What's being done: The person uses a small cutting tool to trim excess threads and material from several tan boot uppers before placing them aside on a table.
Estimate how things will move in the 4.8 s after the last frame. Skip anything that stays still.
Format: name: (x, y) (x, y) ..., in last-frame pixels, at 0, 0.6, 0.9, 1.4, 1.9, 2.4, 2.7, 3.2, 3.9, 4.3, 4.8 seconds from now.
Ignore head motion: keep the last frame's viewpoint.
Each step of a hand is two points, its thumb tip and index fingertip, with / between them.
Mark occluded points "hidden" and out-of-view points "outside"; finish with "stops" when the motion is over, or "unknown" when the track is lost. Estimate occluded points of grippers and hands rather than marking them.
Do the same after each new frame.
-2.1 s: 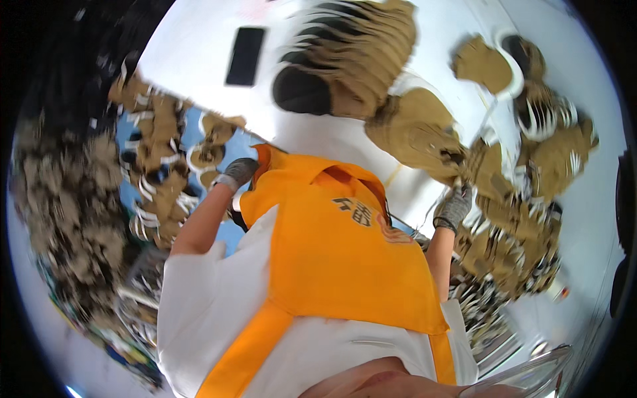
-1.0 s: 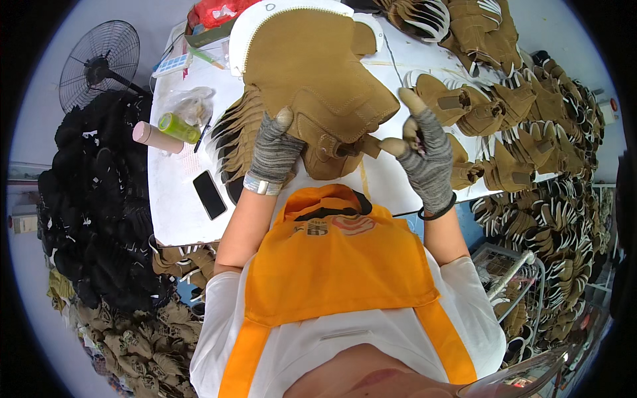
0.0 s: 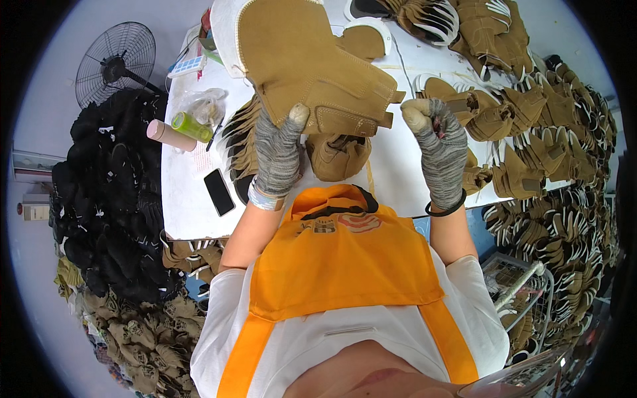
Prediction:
tan boot upper: (311, 72) (310, 83) (320, 81) (286, 81) (303, 80) (297, 86) (303, 84) (291, 91) (297, 90) (277, 81) (284, 101)
small pink-handled thread snips: (438, 123) (354, 132) (350, 129) (356, 133) (361, 116) (388, 100) (349, 118) (432, 90) (390, 125) (401, 118) (396, 116)
left hand: (303, 108)/(301, 83) (327, 134)/(311, 101) (329, 140)/(312, 118) (314, 130)/(295, 112) (322, 134)/(306, 116) (313, 127)/(296, 104) (321, 133)/(302, 110) (290, 120)/(286, 99) (295, 122)/(291, 100) (290, 130)/(277, 98) (305, 139)/(291, 110)
right hand: (405, 115)/(408, 106) (373, 123)/(349, 101) (355, 125)/(361, 110) (359, 123)/(344, 100) (347, 122)/(350, 103) (363, 98)/(367, 92) (347, 114)/(346, 98) (408, 81)/(412, 78) (363, 126)/(364, 108) (372, 120)/(363, 111) (368, 120)/(360, 118)

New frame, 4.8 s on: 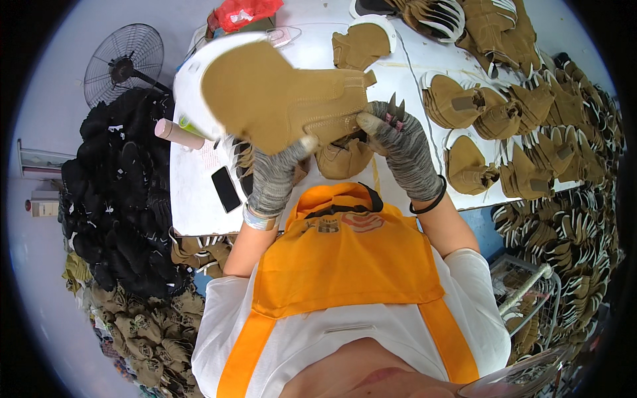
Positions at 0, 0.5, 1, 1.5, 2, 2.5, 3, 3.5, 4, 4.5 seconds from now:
tan boot upper: (284, 99) (329, 146) (343, 179) (340, 185) (343, 189) (345, 191) (348, 195) stops
small pink-handled thread snips: (396, 113) (383, 122) (371, 128) (359, 135) (359, 140) (362, 143) (363, 147) (367, 148) (364, 148) (370, 147)
left hand: (304, 136)/(292, 108) (343, 145)/(334, 120) (343, 159)/(340, 140) (334, 169)/(339, 150) (345, 171)/(344, 154) (352, 169)/(345, 151) (357, 173)/(347, 153) stops
right hand: (367, 118)/(360, 116) (350, 132)/(344, 132) (393, 119)/(383, 108) (374, 145)/(361, 118) (385, 150)/(374, 127) (387, 148)/(364, 122) (391, 151)/(367, 129) (388, 151)/(382, 136) (386, 150)/(372, 135) (391, 149)/(375, 130)

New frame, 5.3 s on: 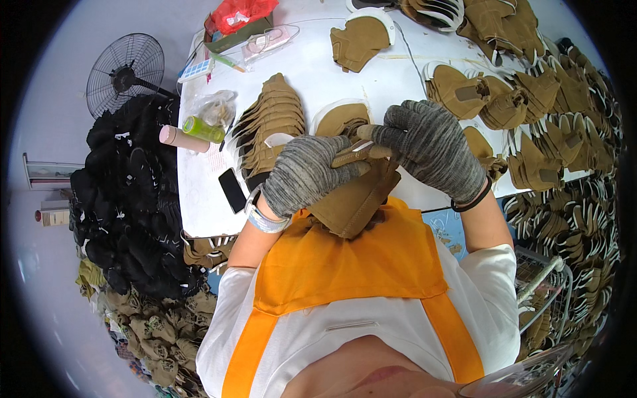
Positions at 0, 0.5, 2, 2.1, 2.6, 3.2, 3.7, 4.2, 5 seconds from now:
tan boot upper: (351, 195) (345, 189) (351, 79) (352, 78) (345, 61) (292, 75) (275, 70) (277, 72) (293, 70)
small pink-handled thread snips: (363, 145) (422, 91) (403, 90) (405, 88) (399, 67) (347, 64) (329, 104) (326, 85) (330, 85)
left hand: (360, 172)/(351, 151) (344, 169)/(342, 144) (266, 114)/(245, 89) (284, 121)/(266, 100) (303, 116)/(289, 94) (250, 117)/(291, 90) (290, 127)/(310, 100) (272, 124)/(312, 102) (284, 121)/(317, 110)
right hand: (385, 147)/(369, 133) (426, 95)/(406, 94) (371, 93)/(370, 90) (374, 97)/(373, 79) (361, 81)/(362, 51) (330, 70)/(328, 28) (320, 87)/(320, 62) (323, 104)/(330, 79) (336, 104)/(327, 98)

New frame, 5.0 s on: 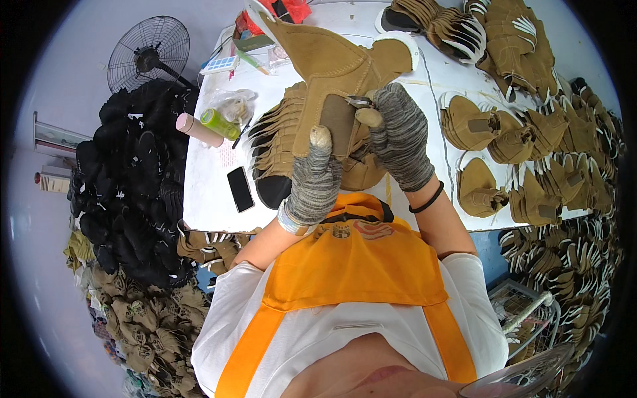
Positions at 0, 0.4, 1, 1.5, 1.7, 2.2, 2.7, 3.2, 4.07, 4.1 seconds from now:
tan boot upper: (330, 82) (337, 77) outside (257, 51) (265, 31) (394, 37) (409, 74) (405, 71) (380, 62) (384, 59)
small pink-handled thread snips: (360, 101) (407, 87) hidden hidden hidden hidden hidden hidden (437, 86) (443, 84)
left hand: (317, 128)/(344, 123) (328, 125)/(344, 121) (409, 102)/(425, 101) (430, 163)/(460, 167) (344, 66)/(384, 52) (386, 175)/(403, 169) (435, 198)/(448, 186) (426, 196)/(441, 181) (336, 120)/(322, 96) (337, 122)/(319, 97)
right hand: (363, 120)/(356, 113) (390, 96)/(398, 82) (276, 13)/(273, 2) (243, 106)/(246, 97) (255, 80)/(261, 70) (358, 41)/(358, 36) (386, 84)/(389, 80) (388, 78)/(392, 73) (418, 79)/(424, 101) (421, 77)/(427, 99)

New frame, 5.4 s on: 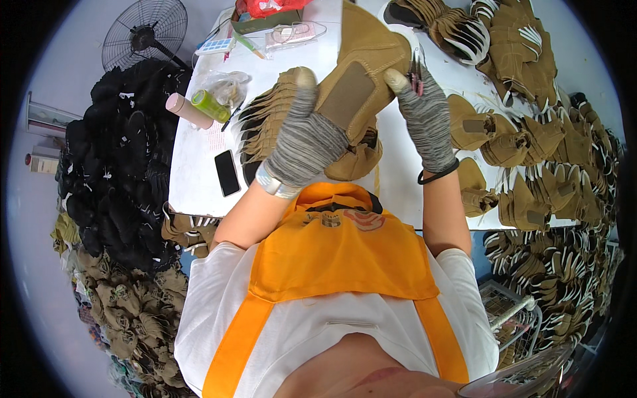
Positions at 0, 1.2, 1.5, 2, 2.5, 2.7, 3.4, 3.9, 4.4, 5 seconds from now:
tan boot upper: (360, 75) (369, 60) (371, 58) (376, 52) (379, 61) (372, 59) (345, 79) (311, 87) (231, 156) hidden
small pink-handled thread snips: (417, 75) (405, 90) (414, 94) (429, 101) (437, 108) (432, 105) hidden hidden hidden (220, 189)
left hand: (297, 75)/(356, 78) (367, 110)/(383, 97) (362, 106)/(377, 104) (374, 131)/(371, 107) (368, 128)/(372, 103) (368, 129)/(368, 102) (391, 129)/(389, 116) (349, 119)/(345, 105) (264, 164)/(256, 152) (187, 264)/(181, 262)
right hand: (394, 74)/(395, 69) (396, 101)/(409, 90) (438, 100)/(430, 86) (409, 102)/(419, 88) (403, 103)/(420, 92) (396, 103)/(414, 92) (365, 100)/(374, 78) (354, 92)/(358, 81) (259, 128)/(256, 142) (220, 190)/(218, 199)

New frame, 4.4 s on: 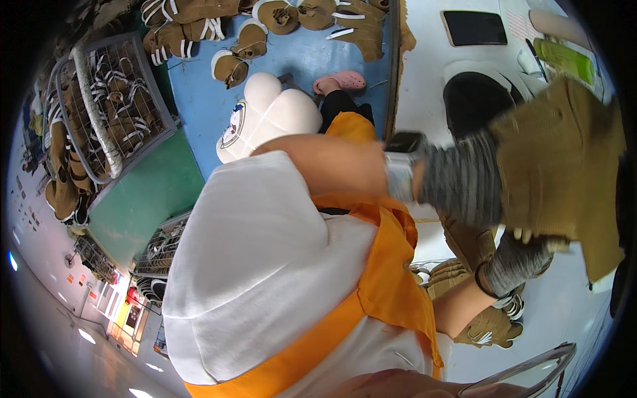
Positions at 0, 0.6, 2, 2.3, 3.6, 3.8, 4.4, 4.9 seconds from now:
tan boot upper: (562, 169) hidden (203, 38) (205, 29) (183, 18) (236, 80) (165, 100) (211, 38)
small pink-handled thread snips: hidden (540, 131) (472, 117) (469, 123) hidden hidden hidden hidden
left hand: (535, 251)/(549, 236) outside (228, 55)/(216, 52) (241, 38)/(230, 36) (208, 47)/(204, 43) (222, 85)/(219, 84) (180, 108)/(175, 114) (205, 54)/(208, 54)
right hand: (562, 242)/(554, 217) (537, 122)/(512, 84) (456, 112)/(441, 106) (456, 117)/(441, 110) (421, 136)/(424, 136) (422, 142)/(423, 142) (419, 136)/(414, 136) (410, 128)/(411, 126)

